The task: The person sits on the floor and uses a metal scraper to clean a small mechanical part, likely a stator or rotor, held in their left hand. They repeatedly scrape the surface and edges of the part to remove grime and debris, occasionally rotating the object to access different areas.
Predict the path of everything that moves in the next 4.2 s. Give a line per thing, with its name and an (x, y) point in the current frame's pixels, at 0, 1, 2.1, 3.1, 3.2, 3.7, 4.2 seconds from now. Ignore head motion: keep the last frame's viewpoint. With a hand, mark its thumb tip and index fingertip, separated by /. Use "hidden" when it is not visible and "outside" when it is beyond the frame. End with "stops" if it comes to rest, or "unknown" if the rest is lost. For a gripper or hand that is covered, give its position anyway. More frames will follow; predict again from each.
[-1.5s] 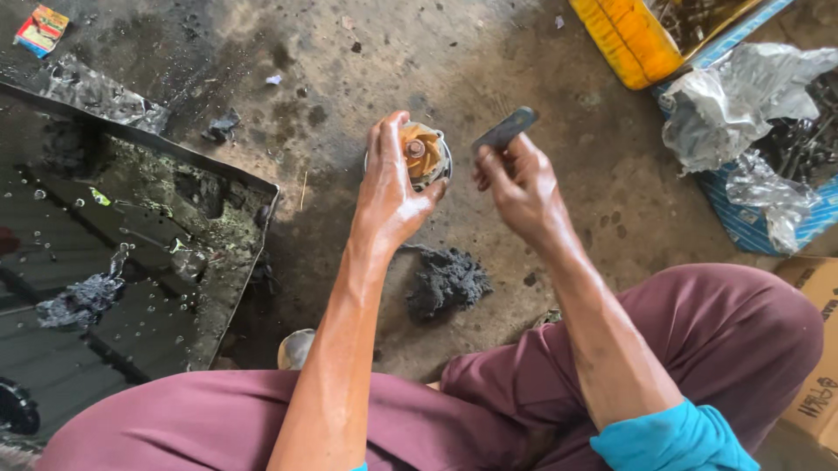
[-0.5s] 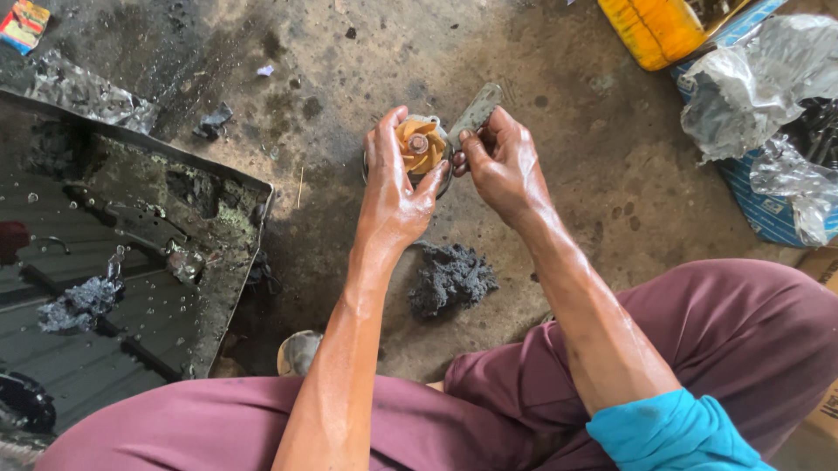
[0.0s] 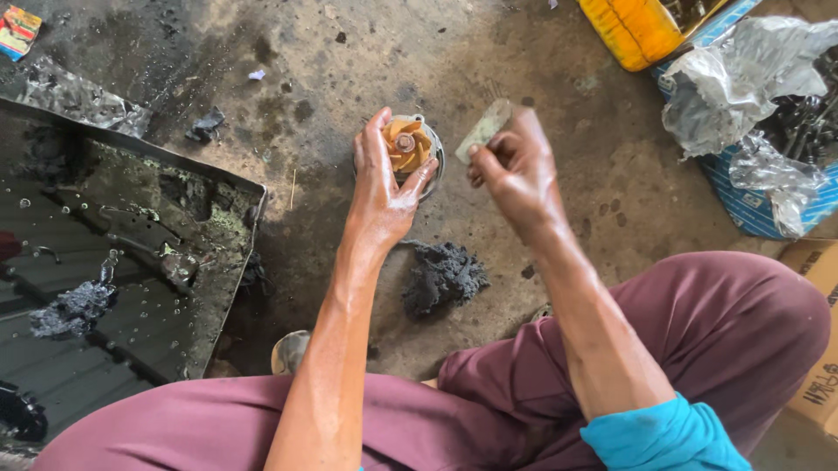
flat metal scraper blade: (483, 131) (468, 128) (481, 110) (451, 107) (450, 105) (451, 145) (457, 115)
right hand: (472, 155)/(484, 122) (463, 128)/(474, 119) (475, 112)/(483, 105) (446, 119)/(457, 87) (441, 118)/(453, 87) (458, 149)/(464, 145) (449, 131)/(458, 130)

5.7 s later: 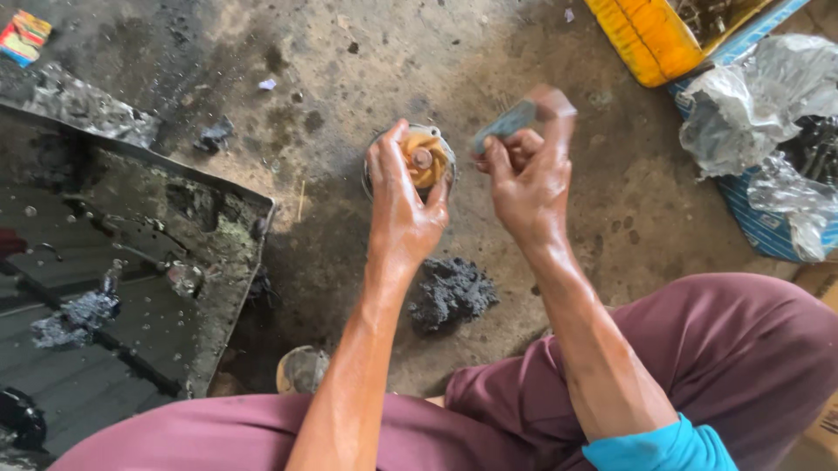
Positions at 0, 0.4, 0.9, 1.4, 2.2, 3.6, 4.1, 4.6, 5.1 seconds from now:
flat metal scraper blade: (504, 127) (494, 130) (474, 175) (460, 184) (487, 157) (478, 150) (479, 151) (503, 149) (462, 107)
left hand: (442, 181)/(401, 122) (459, 197)/(404, 122) (458, 182)/(404, 121) (452, 184)/(403, 122) (451, 186)/(404, 119) (449, 188)/(404, 118) (448, 191)/(402, 116) (455, 196)/(406, 115) (450, 200)/(409, 123)
right hand: (480, 138)/(483, 133) (484, 147)/(505, 100) (473, 175)/(472, 158) (476, 193)/(457, 163) (488, 155)/(489, 128) (460, 144)/(458, 146) (454, 150)/(453, 150) (498, 149)/(494, 108) (467, 109)/(468, 106)

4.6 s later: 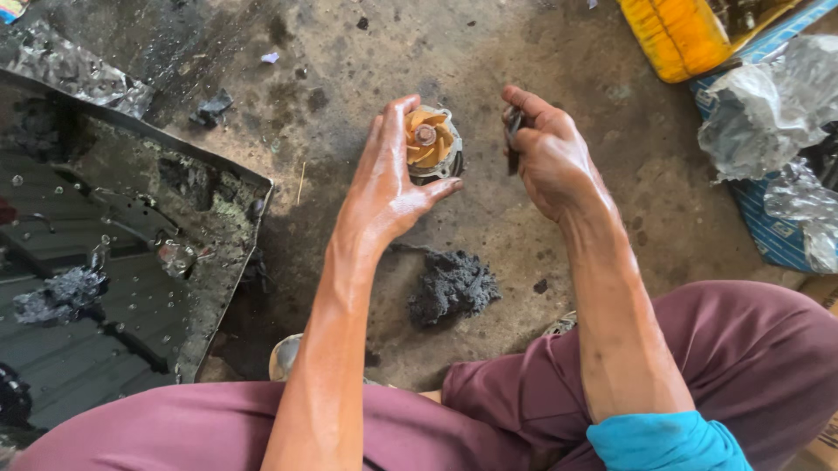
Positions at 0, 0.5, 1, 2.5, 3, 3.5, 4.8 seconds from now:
flat metal scraper blade: (512, 139) (472, 91) (470, 116) (468, 118) (482, 109) (468, 132) (474, 133)
left hand: (460, 185)/(413, 97) (455, 190)/(416, 105) (461, 187)/(411, 98) (455, 180)/(407, 107) (458, 180)/(406, 104) (459, 175)/(404, 104) (450, 170)/(396, 100)
right hand: (506, 138)/(504, 94) (478, 93)/(479, 90) (466, 129)/(478, 119) (458, 130)/(472, 124) (470, 125)/(469, 124) (456, 144)/(456, 149) (458, 147)/(458, 156)

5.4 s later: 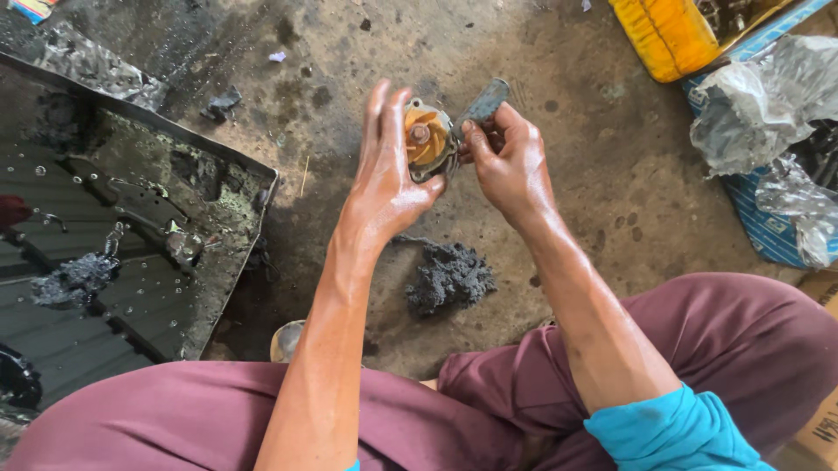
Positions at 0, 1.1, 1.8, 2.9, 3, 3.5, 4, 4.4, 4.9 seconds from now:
flat metal scraper blade: (481, 109) (461, 118) (473, 126) (476, 120) (474, 130) (503, 111) (477, 118) (475, 117) (467, 135)
left hand: (443, 174)/(404, 91) (443, 159)/(408, 91) (453, 184)/(426, 98) (455, 163)/(416, 89) (455, 160)/(411, 91) (449, 168)/(411, 95) (439, 164)/(404, 92) (449, 165)/(411, 92) (444, 169)/(411, 95)
right hand: (468, 123)/(467, 129) (461, 137)/(471, 131) (464, 134)/(473, 130) (464, 140)/(473, 138) (463, 137)/(474, 138) (487, 129)/(499, 100) (462, 127)/(487, 73) (469, 141)/(474, 86) (469, 145)/(465, 110)

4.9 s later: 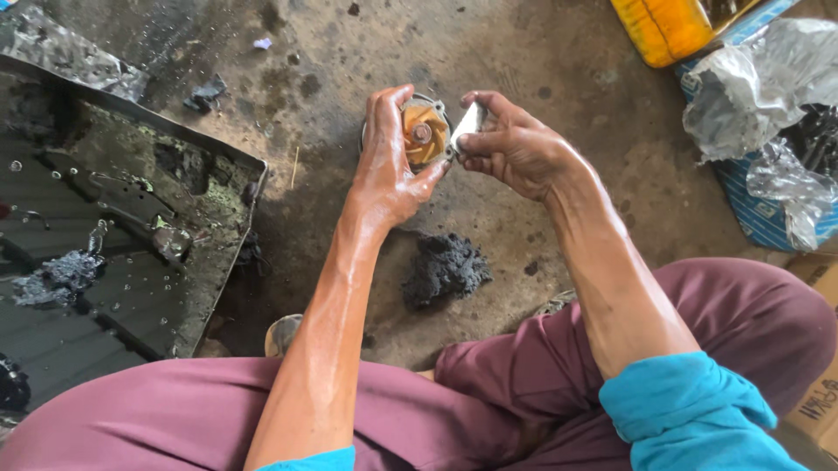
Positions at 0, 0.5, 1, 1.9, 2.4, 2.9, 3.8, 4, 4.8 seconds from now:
flat metal scraper blade: (466, 127) (481, 115) (481, 126) (518, 109) (476, 131) (470, 130) (449, 127) (489, 104) (460, 136)
left hand: (443, 162)/(409, 86) (443, 158)/(405, 85) (448, 160)/(403, 92) (451, 155)/(391, 91) (447, 144)/(382, 86) (447, 150)/(387, 86) (438, 159)/(387, 87) (443, 150)/(385, 84) (442, 152)/(387, 85)
right hand: (468, 137)/(464, 102) (467, 137)/(487, 92) (467, 136)/(484, 101) (494, 118)/(530, 79) (468, 134)/(477, 121) (466, 135)/(473, 122) (458, 122)/(467, 122) (477, 111)/(493, 106) (467, 140)/(470, 127)

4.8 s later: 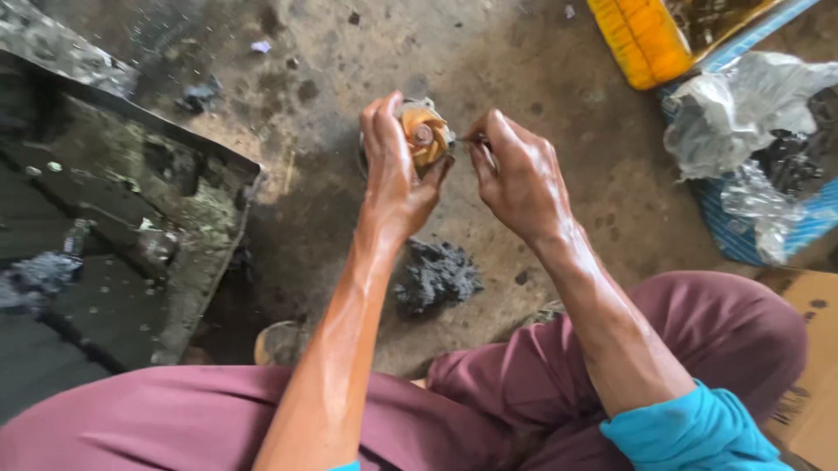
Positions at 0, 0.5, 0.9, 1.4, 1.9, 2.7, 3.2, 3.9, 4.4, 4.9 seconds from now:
flat metal scraper blade: (471, 137) (496, 106) (498, 116) (490, 137) (474, 137) (509, 119) (488, 114) (528, 123) (520, 116) (430, 134)
left hand: (448, 153)/(398, 85) (450, 159)/(399, 89) (455, 161)/(412, 85) (458, 156)/(420, 71) (474, 137)/(468, 124) (445, 137)/(426, 89) (438, 162)/(429, 83) (445, 151)/(430, 78) (409, 115)/(389, 76) (383, 129)/(378, 89)
right hand: (478, 142)/(481, 129) (479, 117)/(500, 92) (475, 127)/(495, 104) (486, 148)/(496, 106) (461, 155)/(452, 135) (496, 115)/(486, 98) (479, 119)/(492, 107) (519, 126)/(534, 116) (510, 115)/(521, 109) (438, 142)/(440, 126)

